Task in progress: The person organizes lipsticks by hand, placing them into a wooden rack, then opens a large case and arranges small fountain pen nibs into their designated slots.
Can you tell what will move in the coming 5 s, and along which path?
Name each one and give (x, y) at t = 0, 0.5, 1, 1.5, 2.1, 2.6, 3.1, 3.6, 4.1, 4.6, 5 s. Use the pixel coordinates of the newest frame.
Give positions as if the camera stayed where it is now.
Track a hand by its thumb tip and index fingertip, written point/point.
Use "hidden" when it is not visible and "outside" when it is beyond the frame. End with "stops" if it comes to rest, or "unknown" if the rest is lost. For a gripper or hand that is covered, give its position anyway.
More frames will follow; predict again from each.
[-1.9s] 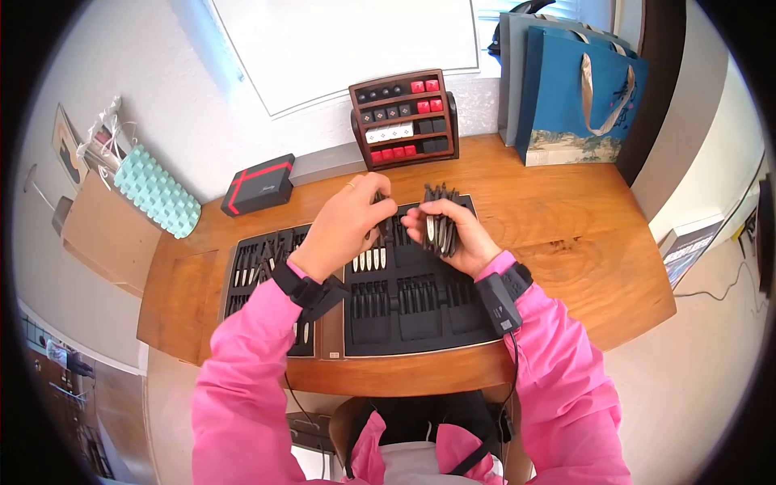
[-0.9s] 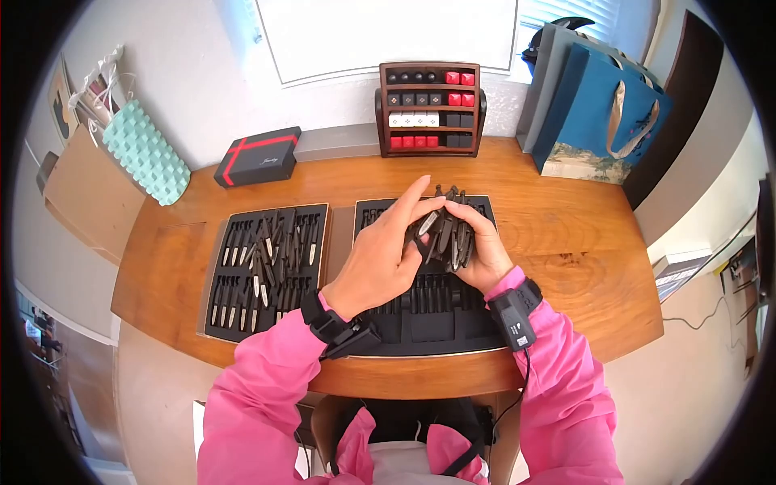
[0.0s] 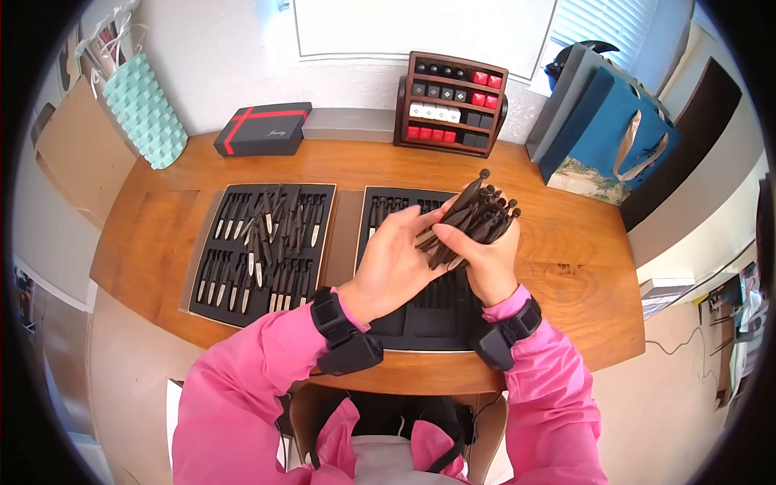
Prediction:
bundle of dark pen nibs: (470, 224) (454, 230) (450, 234) (470, 222) (471, 208) (474, 210) (466, 210) (452, 213) (446, 215) (452, 213) (443, 217)
left hand: (423, 216)/(449, 205) (407, 216)/(437, 213) (415, 220)/(441, 215) (418, 200)/(451, 208) (445, 197)/(453, 174) (456, 205)/(445, 169) (440, 264)/(439, 213) (437, 243)/(445, 182) (458, 239)/(453, 191) (456, 234)/(456, 183) (456, 237)/(447, 183)
right hand: (438, 228)/(457, 196) (415, 243)/(436, 209) (411, 244)/(430, 213) (445, 214)/(458, 199) (442, 206)/(458, 193) (448, 203)/(465, 184) (438, 209)/(459, 188) (420, 225)/(437, 199) (421, 236)/(434, 203) (424, 233)/(438, 200) (421, 241)/(432, 202)

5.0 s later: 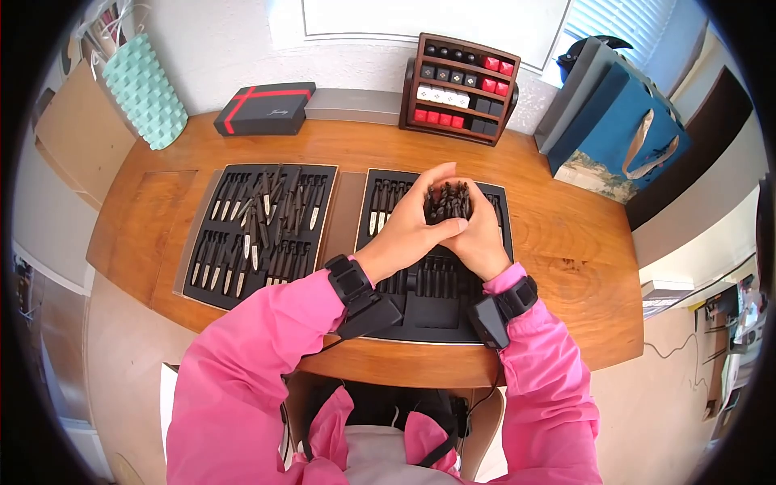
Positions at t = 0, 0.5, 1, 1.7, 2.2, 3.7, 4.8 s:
left hand: (462, 225)/(454, 168) (475, 221)/(464, 165) (474, 218)/(466, 168) (476, 220)/(451, 157) (480, 215)/(455, 158) (476, 236)/(473, 159) (476, 234)/(472, 172)
right hand: (425, 227)/(438, 188) (431, 215)/(448, 186) (430, 217)/(447, 186) (428, 219)/(442, 190) (425, 223)/(446, 183) (430, 250)/(451, 176) (435, 237)/(451, 170)

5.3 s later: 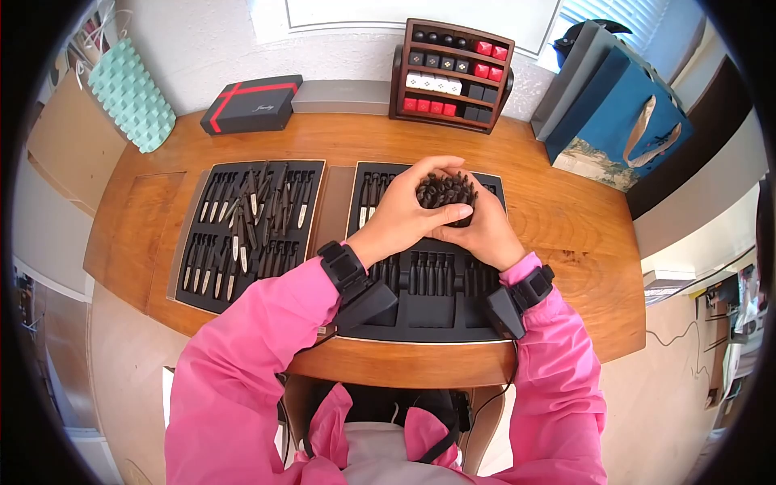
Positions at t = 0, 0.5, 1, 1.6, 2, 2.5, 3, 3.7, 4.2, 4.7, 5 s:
bundle of dark pen nibs: (445, 194) (450, 196) (450, 193) (450, 202) (446, 198) (447, 199) (447, 198) (372, 189) (378, 192) (394, 199) (389, 197)
dark pen nib with silver tip: hidden hidden hidden hidden hidden hidden hidden hidden hidden (426, 206) (441, 201)
left hand: (469, 212)/(461, 163) (467, 195)/(462, 159) (469, 203)/(456, 160) (469, 237)/(461, 153) (466, 232)/(465, 159) (462, 230)/(469, 163) (465, 233)/(470, 170) (381, 172)/(387, 140) (393, 184)/(401, 150) (414, 205)/(417, 168) (410, 200)/(412, 168)
right hand: (426, 231)/(440, 169) (426, 226)/(437, 174) (426, 231)/(436, 180) (429, 233)/(436, 174) (422, 242)/(435, 176) (424, 239)/(435, 177) (419, 252)/(431, 190) (465, 201)/(455, 169) (464, 198)/(459, 167) (406, 221)/(415, 194) (433, 195)/(423, 187)

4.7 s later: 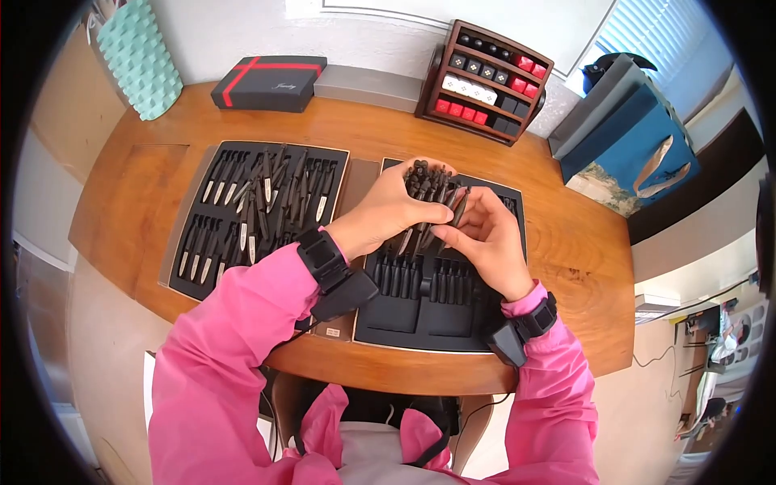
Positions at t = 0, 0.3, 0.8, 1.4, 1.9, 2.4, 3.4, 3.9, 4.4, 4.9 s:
dark pen nib with silver tip: (457, 215) (473, 211) (483, 222) (472, 224) stops
dark pen nib with silver tip: hidden hidden hidden hidden hidden hidden (453, 227) (471, 220) (465, 223) (463, 223)
right hand: (438, 227)/(449, 201) (468, 205)/(457, 195) (482, 198)/(484, 193) (470, 213)/(477, 186) (477, 232)/(480, 204) (473, 238)/(476, 209) (464, 210)/(463, 213) (475, 206)/(477, 196) (466, 219)/(471, 194) (460, 234)/(467, 206)

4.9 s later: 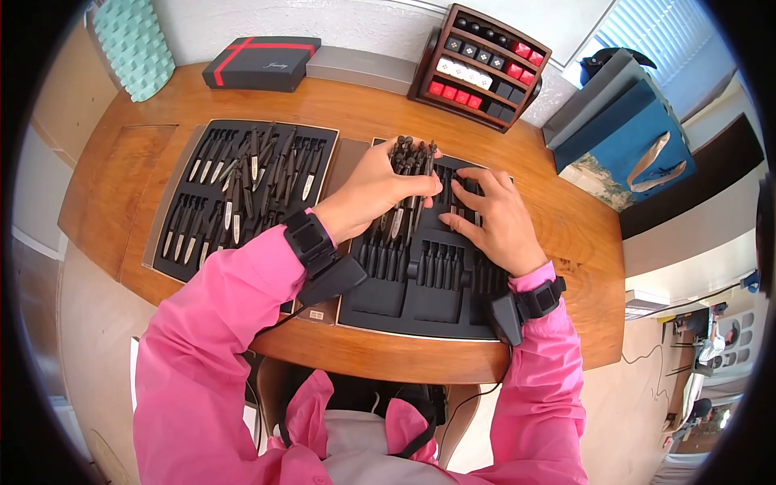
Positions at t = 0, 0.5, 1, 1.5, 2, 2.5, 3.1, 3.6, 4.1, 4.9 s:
dark pen nib with silver tip: hidden hidden hidden hidden (437, 195) (476, 175) (447, 204) (446, 204) (446, 204) (446, 211)
left hand: (440, 186)/(438, 159) (436, 181)/(435, 157) (435, 175)/(433, 157) (444, 184)/(439, 160) (447, 191)/(439, 163) (440, 186)/(434, 161) (439, 183)/(432, 161) (437, 183)/(432, 160) (436, 180)/(432, 160) (449, 205)/(448, 174)
right hand: (449, 217)/(458, 189) (454, 212)/(461, 186) (485, 207)/(468, 190) (418, 218)/(438, 210) (437, 203)/(439, 196) (470, 183)/(488, 162) (448, 208)/(454, 197) (451, 208)/(449, 176) (444, 218)/(451, 171) (446, 188)/(445, 187)

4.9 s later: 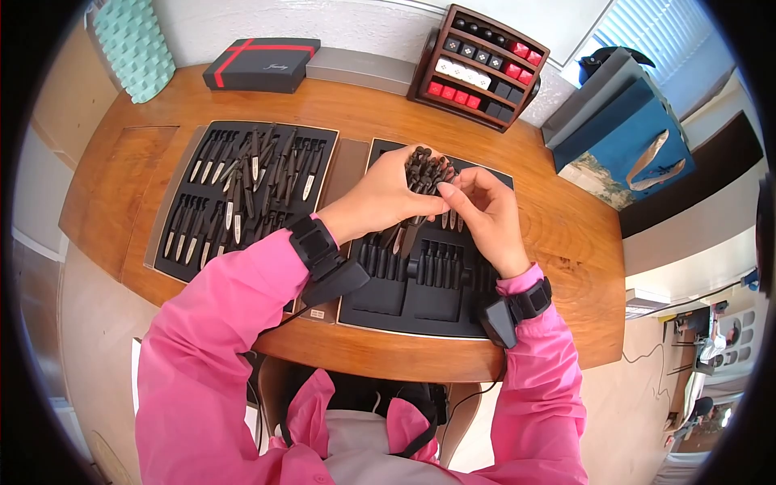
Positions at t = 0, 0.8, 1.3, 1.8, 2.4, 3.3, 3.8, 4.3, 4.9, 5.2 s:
bundle of dark pen nibs: (420, 194) (405, 184) (405, 185) (406, 185) (407, 186) (405, 186) (402, 184) (405, 186) (416, 205) (407, 197)
dark pen nib with silver tip: hidden (454, 192) (447, 204) (445, 205) (446, 206) (439, 203) (438, 203) (438, 205) (440, 212) (440, 212)
left hand: (448, 203)/(447, 173) (440, 175)/(429, 153) (441, 177)/(431, 154) (440, 177)/(431, 155) (441, 179)/(432, 157) (440, 176)/(430, 156) (434, 171)/(427, 151) (438, 169)/(431, 155) (448, 209)/(451, 178) (443, 190)/(441, 168)
right hand: (445, 187)/(444, 186) (464, 175)/(456, 170) (445, 188)/(455, 175) (445, 197)/(457, 181) (441, 197)/(444, 183) (452, 196)/(451, 182) (447, 211)/(448, 173) (448, 201)/(449, 174) (495, 165)/(482, 168) (499, 163)/(480, 164)

